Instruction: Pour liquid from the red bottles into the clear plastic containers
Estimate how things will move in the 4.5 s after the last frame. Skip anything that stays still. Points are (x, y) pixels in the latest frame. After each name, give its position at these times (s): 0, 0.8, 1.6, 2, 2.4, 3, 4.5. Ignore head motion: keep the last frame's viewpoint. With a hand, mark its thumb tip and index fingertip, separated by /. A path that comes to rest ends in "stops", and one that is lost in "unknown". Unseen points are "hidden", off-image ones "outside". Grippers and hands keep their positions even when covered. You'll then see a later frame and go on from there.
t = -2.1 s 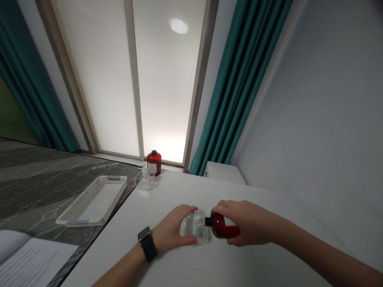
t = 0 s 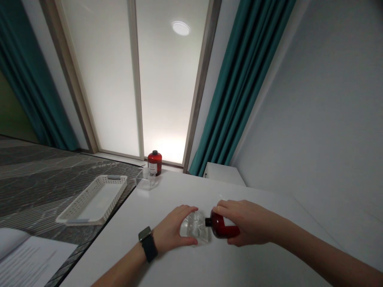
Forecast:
clear square plastic container: (196, 228) (196, 228) (196, 228) (196, 228) (196, 228) (194, 228) (179, 204)
left hand: (197, 245)/(200, 210) (196, 245)/(199, 211) (197, 245)/(200, 211) (196, 246)/(199, 211) (197, 245)/(199, 211) (191, 244)/(196, 212) (178, 208)/(175, 188)
right hand: (233, 245)/(215, 218) (233, 244)/(215, 219) (233, 244)/(215, 219) (232, 243)/(215, 219) (232, 245)/(215, 219) (228, 247)/(211, 218) (226, 222)/(229, 202)

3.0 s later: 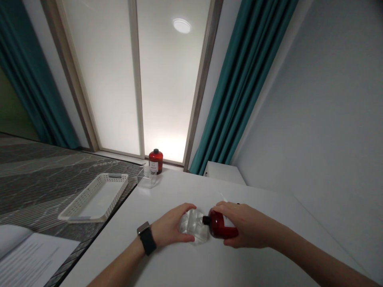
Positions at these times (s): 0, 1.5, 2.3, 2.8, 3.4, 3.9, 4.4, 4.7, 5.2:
red plastic bottle: (223, 224) (224, 222) (218, 222) (219, 221) (226, 209) (212, 189) (200, 194) stops
clear square plastic container: (194, 226) (180, 202) (186, 207) (191, 214) (193, 217) (187, 208) (171, 205) (168, 209) (200, 219)
left hand: (192, 242)/(197, 210) (179, 206)/(177, 187) (184, 215)/(182, 194) (189, 226)/(188, 202) (189, 230)/(190, 205) (184, 218)/(182, 195) (170, 214)/(167, 193) (167, 218)/(165, 197) (199, 231)/(196, 206)
right hand: (229, 245)/(212, 217) (227, 220)/(230, 201) (220, 226)/(225, 203) (220, 228)/(225, 203) (233, 203)/(231, 191) (212, 192)/(219, 174) (199, 198)/(206, 180) (215, 202)/(218, 187) (247, 211)/(244, 203)

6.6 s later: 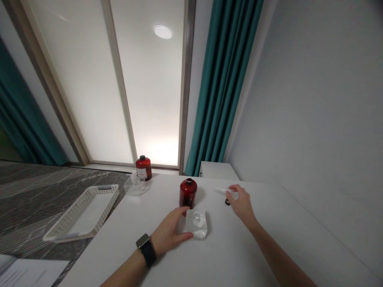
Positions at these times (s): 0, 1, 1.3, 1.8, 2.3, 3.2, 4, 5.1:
translucent white pump top: (229, 192) (221, 208) (220, 208) (201, 208) (197, 216) stops
right hand: (227, 191)/(228, 190) (222, 211)/(221, 205) (223, 210)/(219, 205) (203, 212)/(197, 212) (200, 221)/(192, 219) (199, 223)/(193, 220) (196, 225)/(195, 218) (206, 233)/(206, 197)

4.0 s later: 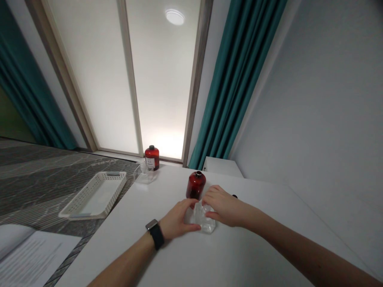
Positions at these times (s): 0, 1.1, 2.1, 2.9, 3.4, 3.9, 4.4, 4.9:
left hand: (199, 229)/(199, 203) (198, 226)/(200, 201) (210, 213)/(209, 207) (207, 212)/(203, 206) (202, 210)/(219, 206) (208, 216)/(211, 209) (207, 215)/(209, 208) (203, 214)/(217, 204)
right hand: (205, 216)/(204, 209) (214, 225)/(215, 191) (211, 227)/(216, 198) stops

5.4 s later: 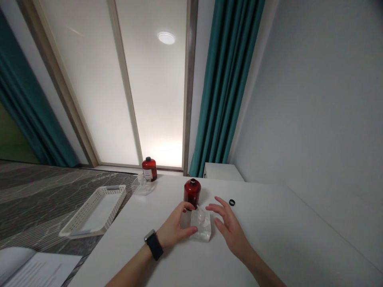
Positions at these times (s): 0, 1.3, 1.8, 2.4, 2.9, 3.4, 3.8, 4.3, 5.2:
right hand: (215, 217)/(215, 199) (212, 233)/(209, 204) (208, 226)/(211, 201) (202, 224)/(197, 202) (207, 228)/(207, 198) (206, 230)/(202, 200) (208, 227)/(204, 200) (202, 221)/(196, 208) (201, 225)/(196, 220)

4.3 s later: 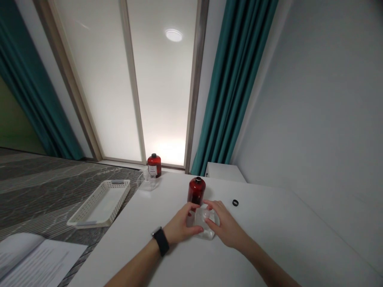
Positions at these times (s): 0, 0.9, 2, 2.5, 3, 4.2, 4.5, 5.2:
left hand: (201, 230)/(201, 208) (204, 231)/(200, 211) (207, 223)/(202, 214) (212, 220)/(203, 213) (209, 221)/(208, 216) (207, 213)/(215, 216) (207, 217)/(214, 215) (205, 210)/(211, 203)
right hand: (207, 219)/(201, 206) (206, 222)/(201, 217) (210, 235)/(207, 211) stops

